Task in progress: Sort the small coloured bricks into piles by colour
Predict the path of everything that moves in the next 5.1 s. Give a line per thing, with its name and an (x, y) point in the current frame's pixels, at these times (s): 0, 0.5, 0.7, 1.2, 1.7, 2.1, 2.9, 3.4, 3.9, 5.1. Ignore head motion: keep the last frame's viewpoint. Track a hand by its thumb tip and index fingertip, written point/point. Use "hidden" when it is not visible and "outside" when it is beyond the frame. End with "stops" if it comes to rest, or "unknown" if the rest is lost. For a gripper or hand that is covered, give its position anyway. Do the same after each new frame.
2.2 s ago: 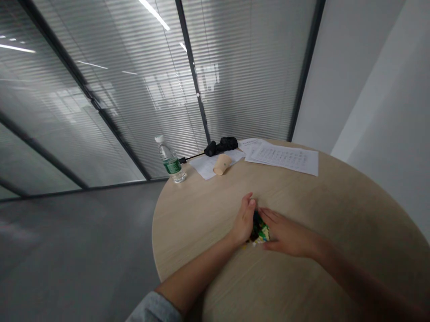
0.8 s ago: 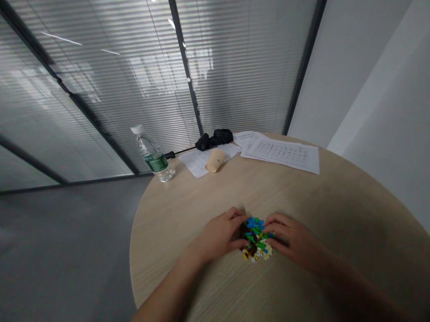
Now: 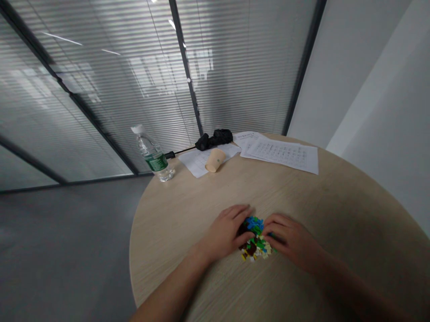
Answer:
pile of small multicoloured bricks: (256, 239) (257, 240) (258, 241) (256, 241) (256, 241) (254, 240) (255, 249) stops
small cream brick: hidden hidden (263, 230) (260, 230) (228, 205) stops
small blue brick: hidden hidden hidden hidden hidden hidden hidden (258, 229) (263, 214) (235, 208)
left hand: (254, 237)/(255, 213) (257, 235)/(262, 219) (257, 232)/(263, 222) (263, 233)/(258, 231) (226, 206)/(225, 207) (241, 222)/(252, 219) (246, 227)/(251, 230) (254, 229)/(253, 232) (225, 209)/(227, 204) (238, 215)/(241, 204)
right hand: (264, 236)/(263, 239) (265, 233)/(266, 237) (266, 229)/(266, 233) (264, 229)/(263, 233) (261, 232)/(250, 220) (263, 236)/(249, 224) (255, 236)/(251, 236) (259, 228)/(258, 232) (267, 217)/(265, 218) (255, 221)/(249, 223)

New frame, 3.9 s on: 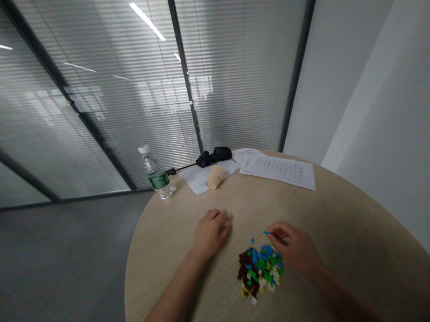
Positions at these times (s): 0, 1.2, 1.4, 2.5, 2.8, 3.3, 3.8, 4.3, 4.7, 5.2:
small blue brick: (266, 233) (238, 227) stops
small blue brick: (253, 241) (253, 241) (254, 240) (257, 235) (250, 224) (245, 221) (241, 222) hidden hidden hidden
left hand: (228, 227)/(230, 222) (240, 234)/(243, 222) (246, 240)/(251, 229) (228, 225)/(238, 219) (226, 225)/(236, 220) (234, 229)/(239, 221) (236, 230)/(239, 225) (236, 230)/(240, 224) (251, 249)/(254, 248) (250, 246)/(254, 245)
right hand: (270, 236)/(269, 238) (259, 240)/(252, 243) (257, 242)/(253, 246) (261, 239)/(256, 238) (254, 226)/(250, 228) (248, 224)/(243, 222) (243, 224)/(243, 226) (256, 233)/(252, 235) (265, 251)/(260, 254) (263, 246)/(264, 251)

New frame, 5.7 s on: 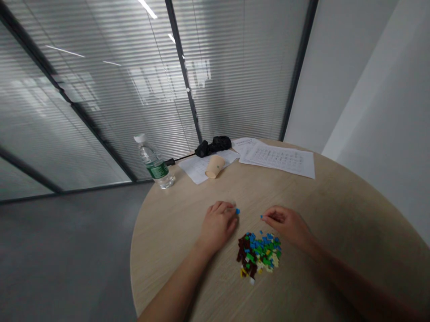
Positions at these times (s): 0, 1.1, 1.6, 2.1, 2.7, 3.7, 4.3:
small blue brick: (261, 216) (260, 216) (243, 209) (241, 209) (241, 208) (242, 210) (243, 211)
right hand: (263, 218)/(264, 220) (260, 218)/(257, 217) (243, 210)/(241, 208) (244, 208)/(240, 209) (244, 207)/(241, 208) (242, 213)/(239, 211) (247, 212)/(242, 212)

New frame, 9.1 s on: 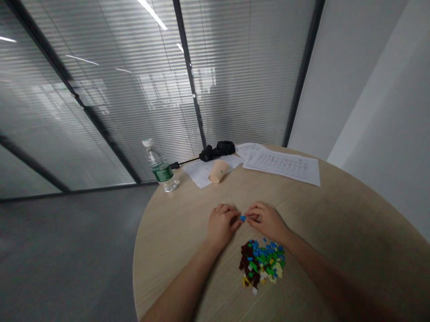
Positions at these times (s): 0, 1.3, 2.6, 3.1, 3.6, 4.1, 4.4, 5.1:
right hand: (248, 219)/(244, 218) (251, 212)/(246, 210) (265, 236)/(263, 239) (261, 229)/(251, 220) (255, 227)/(246, 218) (258, 225)/(251, 221) (265, 238)/(262, 237) (262, 232)/(260, 234)

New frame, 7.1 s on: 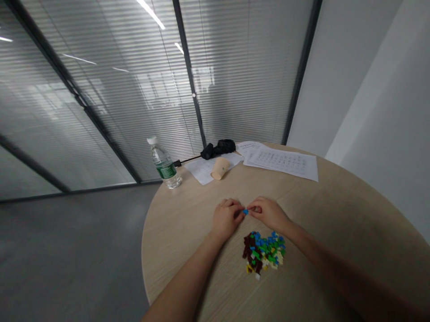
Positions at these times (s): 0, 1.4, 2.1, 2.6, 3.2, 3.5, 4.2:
left hand: (244, 214)/(245, 211) (246, 216)/(246, 208) (244, 218)/(244, 206) (232, 216)/(237, 212) (234, 215)/(237, 212) (244, 223)/(247, 224) (242, 219)/(244, 221)
right hand: (250, 212)/(247, 212) (275, 231)/(271, 235) (274, 231)/(271, 236) (275, 233)/(273, 237) (273, 227)/(271, 230) (275, 226)/(271, 231) (272, 224)/(266, 222)

